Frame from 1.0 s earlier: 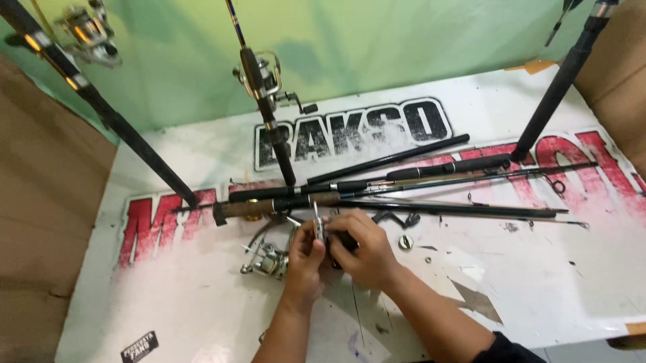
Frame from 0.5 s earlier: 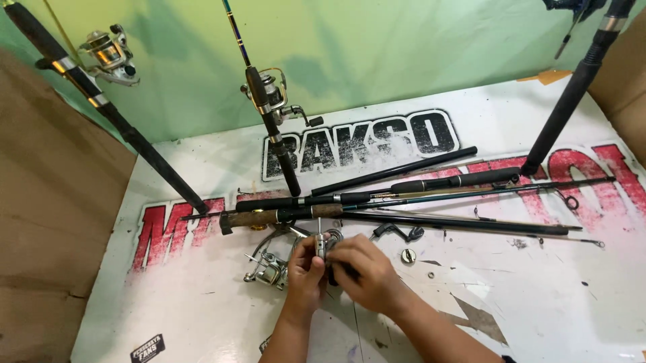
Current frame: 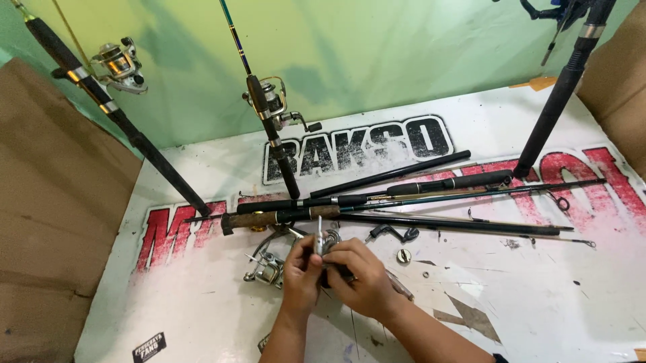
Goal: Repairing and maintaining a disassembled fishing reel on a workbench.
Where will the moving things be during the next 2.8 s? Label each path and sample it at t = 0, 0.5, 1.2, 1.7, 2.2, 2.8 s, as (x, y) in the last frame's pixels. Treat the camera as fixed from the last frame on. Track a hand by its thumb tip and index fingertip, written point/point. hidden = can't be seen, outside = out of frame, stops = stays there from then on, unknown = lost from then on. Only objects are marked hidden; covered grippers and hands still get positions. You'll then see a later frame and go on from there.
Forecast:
left hand: (319, 258)/(323, 237) (320, 267)/(324, 247) (324, 270)/(324, 252) (331, 264)/(332, 244) (329, 260)/(332, 242) (336, 257)/(335, 239)
right hand: (326, 269)/(326, 260) (327, 271)/(327, 261) (328, 273)/(326, 265) (334, 262)/(332, 253) (333, 262)/(331, 254) (339, 256)/(337, 246)

